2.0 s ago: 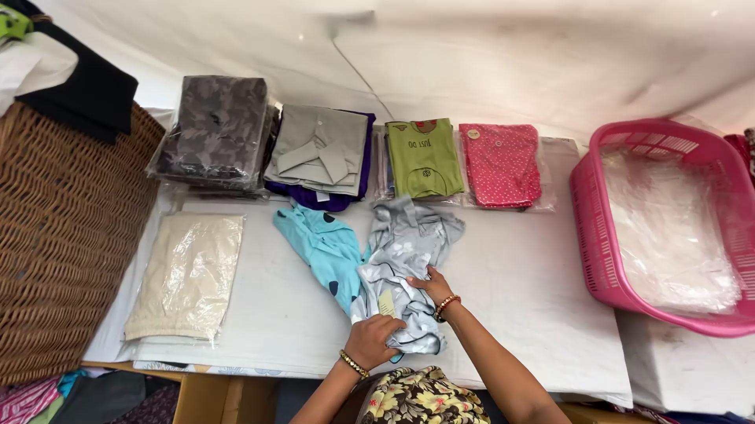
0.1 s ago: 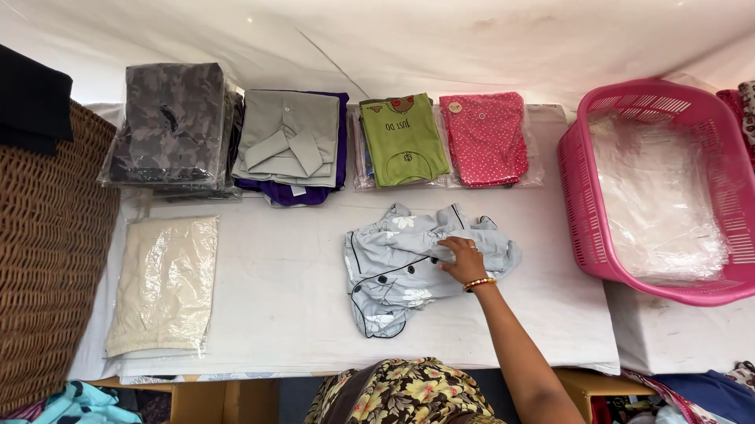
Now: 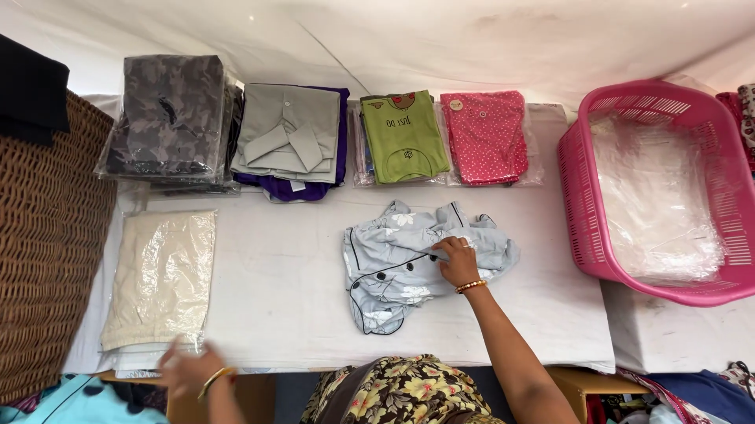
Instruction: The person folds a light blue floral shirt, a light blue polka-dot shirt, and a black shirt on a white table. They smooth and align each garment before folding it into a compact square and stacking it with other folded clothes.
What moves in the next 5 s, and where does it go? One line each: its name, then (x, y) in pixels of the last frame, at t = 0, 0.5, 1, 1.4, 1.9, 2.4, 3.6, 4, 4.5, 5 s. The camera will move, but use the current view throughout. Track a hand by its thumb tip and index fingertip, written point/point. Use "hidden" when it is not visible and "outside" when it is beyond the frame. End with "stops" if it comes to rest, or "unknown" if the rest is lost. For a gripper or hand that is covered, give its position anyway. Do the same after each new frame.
light blue floral shirt: (422, 261) (426, 253) (405, 246) (332, 241) (410, 241) (403, 236) (407, 214) (386, 251) (370, 229) (366, 222)
left hand: (206, 348)/(179, 353) (393, 287)/(390, 280) (381, 269)/(360, 251) (223, 253)/(230, 226) (418, 227)/(417, 205) (336, 288)/(308, 267) (280, 228)/(281, 222) (279, 328)/(297, 310) (290, 278)/(269, 260) (282, 262)/(270, 259)
right hand: (441, 267)/(434, 250) (420, 302)/(425, 266) (447, 237)/(436, 223) (451, 250)/(444, 240) (469, 266)/(471, 261) (420, 268)/(428, 267) (523, 248)/(521, 211) (565, 307)/(545, 293) (458, 231)/(459, 209) (459, 217)/(458, 219)

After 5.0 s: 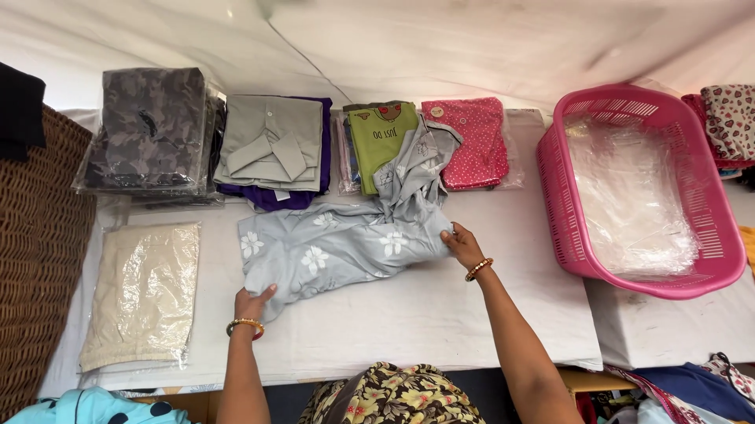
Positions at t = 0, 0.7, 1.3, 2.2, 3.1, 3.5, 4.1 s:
light blue floral shirt: (352, 236) (363, 246) (376, 149) (390, 264) stops
left hand: (266, 278)/(253, 275) (267, 302)/(251, 302) (210, 154)/(206, 145) (284, 315)/(271, 315) (362, 310)/(362, 302) (336, 277)/(325, 269) (341, 254)/(340, 247)
right hand: (445, 229)/(445, 231) (460, 280)/(461, 268) (553, 126)/(559, 120) (494, 307)/(506, 307) (434, 197)/(442, 184) (414, 302)/(402, 289) (477, 292)/(484, 271)

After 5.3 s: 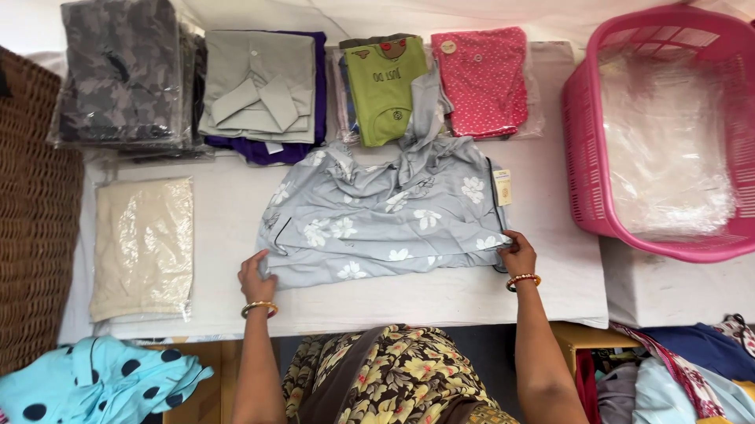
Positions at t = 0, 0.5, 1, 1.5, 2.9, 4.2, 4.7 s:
left hand: (275, 275)/(267, 251) (277, 257)/(275, 257) (293, 293)/(282, 272) (252, 249)/(253, 242) (280, 268)/(280, 241) (294, 213)/(291, 200) (275, 252)/(282, 225)
right hand: (500, 246)/(504, 232) (513, 239)/(510, 235) (501, 256)/(517, 234) (517, 249)/(521, 243) (511, 247)/(521, 242) (512, 247)/(511, 233) (523, 247)/(519, 244)

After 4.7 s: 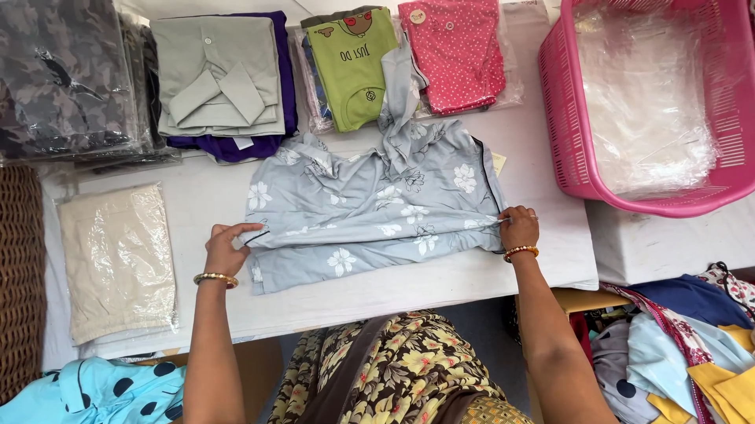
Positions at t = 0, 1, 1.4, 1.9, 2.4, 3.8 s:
left hand: (253, 252)/(257, 223) (255, 282)/(266, 282) (278, 253)/(281, 221) (254, 225)/(254, 222) (250, 289)/(260, 281) (276, 222)/(277, 194)
right hand: (507, 219)/(502, 217) (509, 228)/(508, 222) (505, 226)/(503, 220) (520, 216)/(519, 213) (505, 234)/(500, 230) (485, 198)/(475, 185)

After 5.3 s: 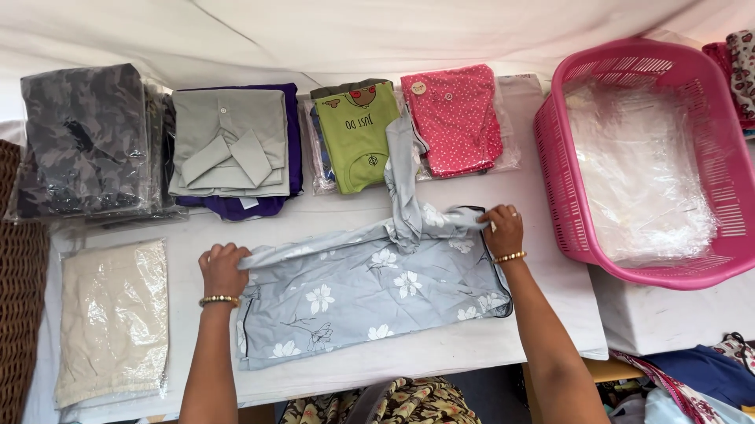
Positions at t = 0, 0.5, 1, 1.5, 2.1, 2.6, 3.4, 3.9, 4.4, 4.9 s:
light blue floral shirt: (375, 289) (380, 287) (372, 288) (364, 278) (375, 288) (371, 286) (378, 275) stops
left hand: (247, 269)/(250, 260) (314, 257)/(317, 249) (422, 173)/(424, 167) (301, 303)/(298, 288) (234, 293)/(229, 287) (253, 275)/(259, 283) (244, 280)/(231, 273) (251, 246)/(257, 235) (241, 246)/(249, 240) (271, 252)/(268, 237)
right hand: (487, 223)/(481, 222) (491, 232)/(487, 225) (459, 251)/(453, 227) (463, 258)/(450, 240) (483, 228)/(477, 213) (471, 222)/(468, 229) (510, 234)/(514, 235) (479, 229)/(473, 224) (487, 223)/(490, 214) (489, 231)/(481, 222)

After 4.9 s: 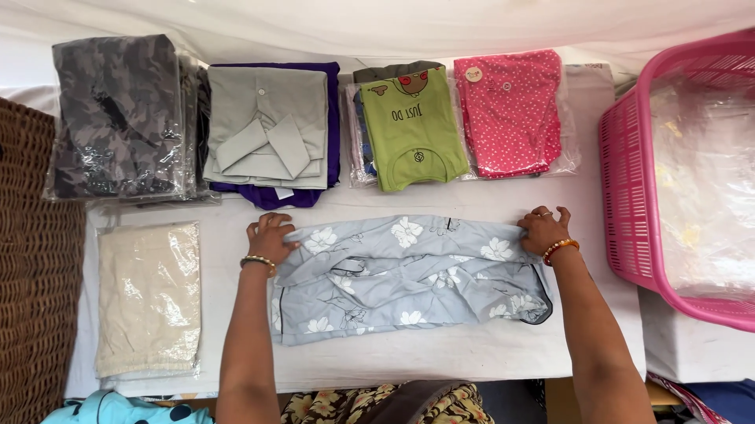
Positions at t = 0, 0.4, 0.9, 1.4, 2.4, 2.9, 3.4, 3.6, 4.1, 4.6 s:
light blue floral shirt: (408, 277) (416, 270) (393, 269) (403, 290) (397, 273) (401, 266) (403, 271) stops
left hand: (297, 247)/(294, 231) (314, 242)/(314, 230) (387, 316)/(386, 307) (421, 370)/(417, 363) (268, 237)/(269, 234) (269, 259)/(273, 250) (271, 273)/(277, 268) (283, 286)/(290, 283) (278, 251)/(272, 246) (293, 283)/(296, 256)
right hand: (529, 242)/(521, 230) (522, 231)/(510, 217) (464, 272)/(454, 252) (458, 299)/(446, 284) (508, 226)/(515, 222) (468, 239)/(470, 229) (455, 257)/(452, 255) (454, 274)/(451, 271) (459, 256)/(454, 251) (462, 259)/(450, 241)

